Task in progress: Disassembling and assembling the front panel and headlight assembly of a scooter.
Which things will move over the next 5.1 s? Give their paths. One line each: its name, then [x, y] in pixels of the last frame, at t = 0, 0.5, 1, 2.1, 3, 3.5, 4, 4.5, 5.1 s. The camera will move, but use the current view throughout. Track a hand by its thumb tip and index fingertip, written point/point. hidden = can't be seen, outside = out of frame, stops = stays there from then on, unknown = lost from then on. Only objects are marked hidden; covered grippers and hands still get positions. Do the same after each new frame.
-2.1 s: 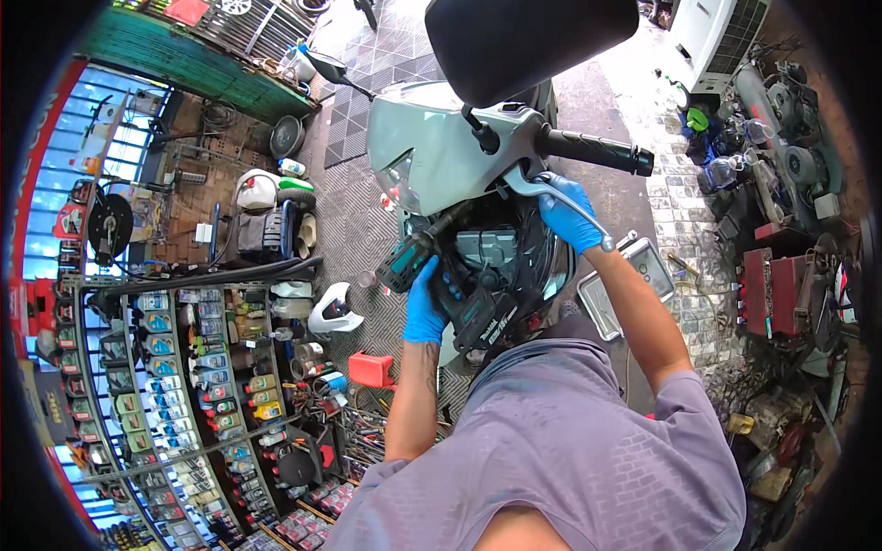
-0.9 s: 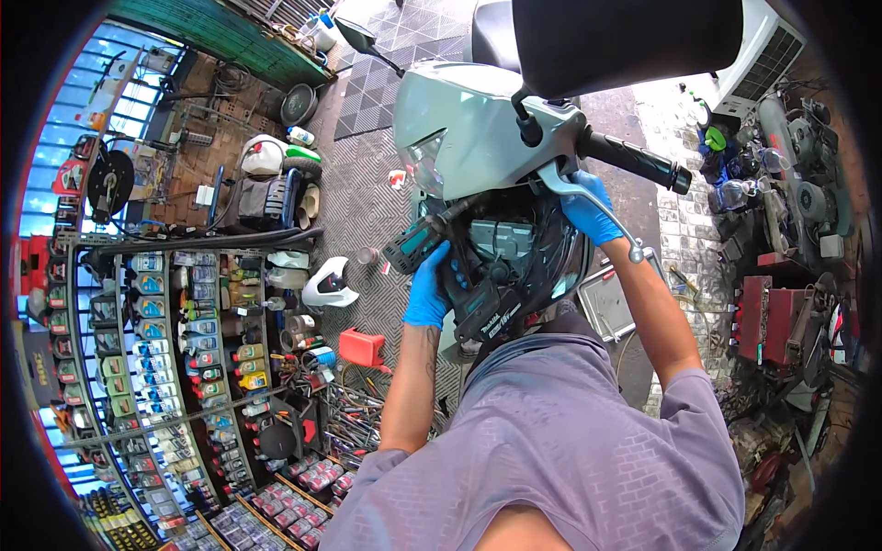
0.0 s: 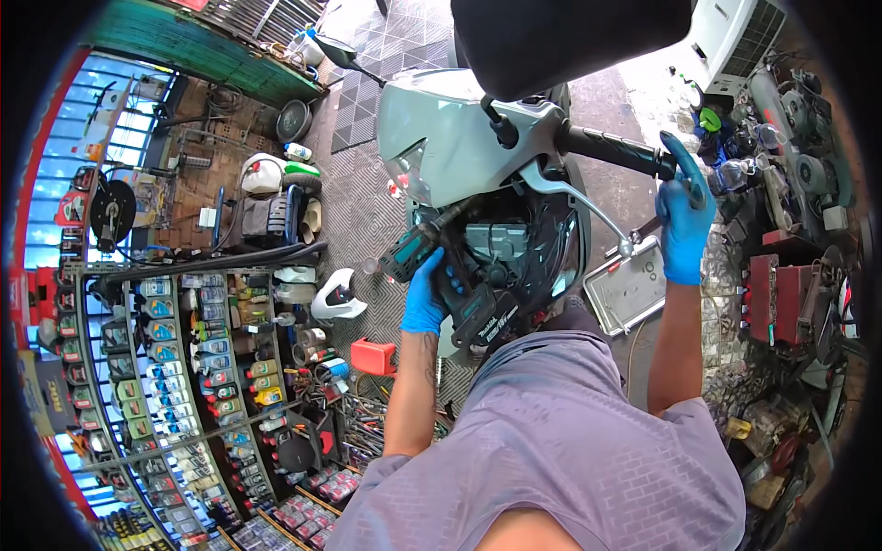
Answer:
teal and black cordless impact wrench: [442, 273] [444, 273] [448, 280] [451, 287] [443, 285] stops
steel combination wrench: [678, 189] [683, 178] [684, 175] [658, 236] [576, 188] [555, 185] hidden hidden hidden
scooter handlebar with pale grey headlight cowl: [467, 135] [470, 137] [484, 132] stops
right hand: [684, 175]/[665, 149] [673, 142]/[669, 123] [678, 127]/[668, 112] [657, 179]/[640, 183] [565, 181]/[559, 177] [553, 185]/[551, 184] [539, 164]/[534, 162] [541, 158]/[544, 161] [548, 158]/[553, 163]

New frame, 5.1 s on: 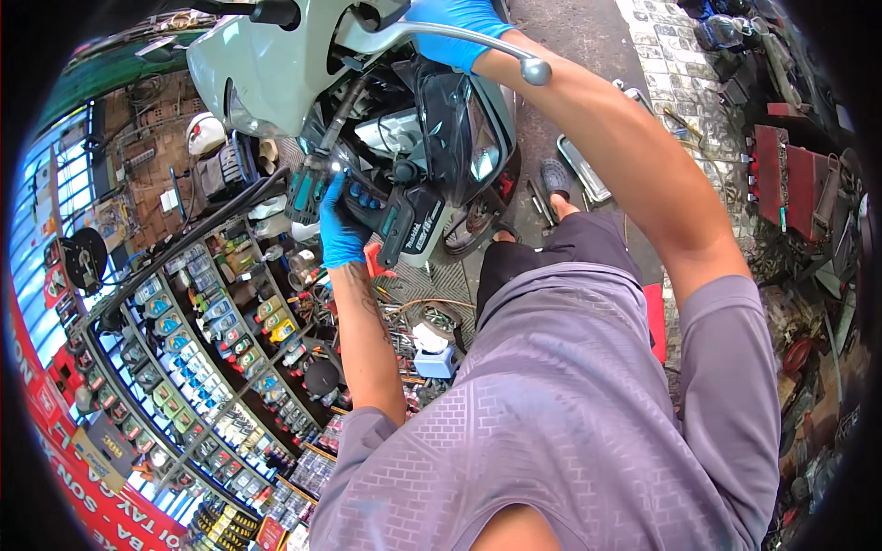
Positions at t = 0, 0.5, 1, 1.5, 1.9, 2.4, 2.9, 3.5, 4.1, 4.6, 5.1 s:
steel combination wrench: hidden [553, 33] [591, 143] [467, 61] [469, 38] [417, 46] [418, 45] [434, 49] [449, 54] [446, 44] [573, 52]
right hand: [409, 23]/[423, 25] [588, 20]/[567, 17] [590, 141]/[569, 128] [490, 66]/[473, 53] [494, 30]/[490, 31] [418, 31]/[407, 37] [419, 28]/[410, 32] [425, 25]/[419, 25] [496, 33]/[480, 19] [460, 53]/[455, 38] [594, 48]/[577, 33]

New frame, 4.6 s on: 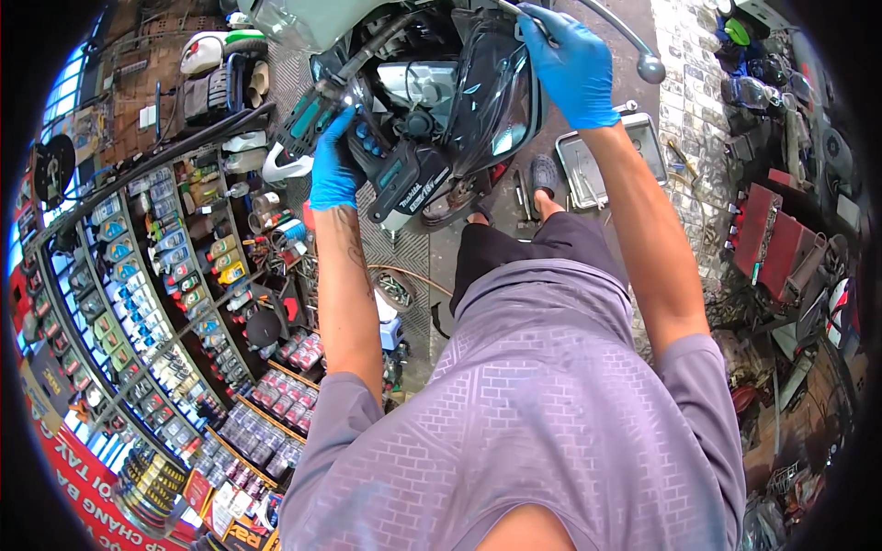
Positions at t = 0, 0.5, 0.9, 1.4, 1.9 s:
steel combination wrench: [515, 11] [627, 64] [578, 122] [548, 28] hidden
right hand: [527, 25]/[526, 10] [649, 67]/[637, 49] [590, 137]/[577, 109] [563, 48]/[538, 27] outside

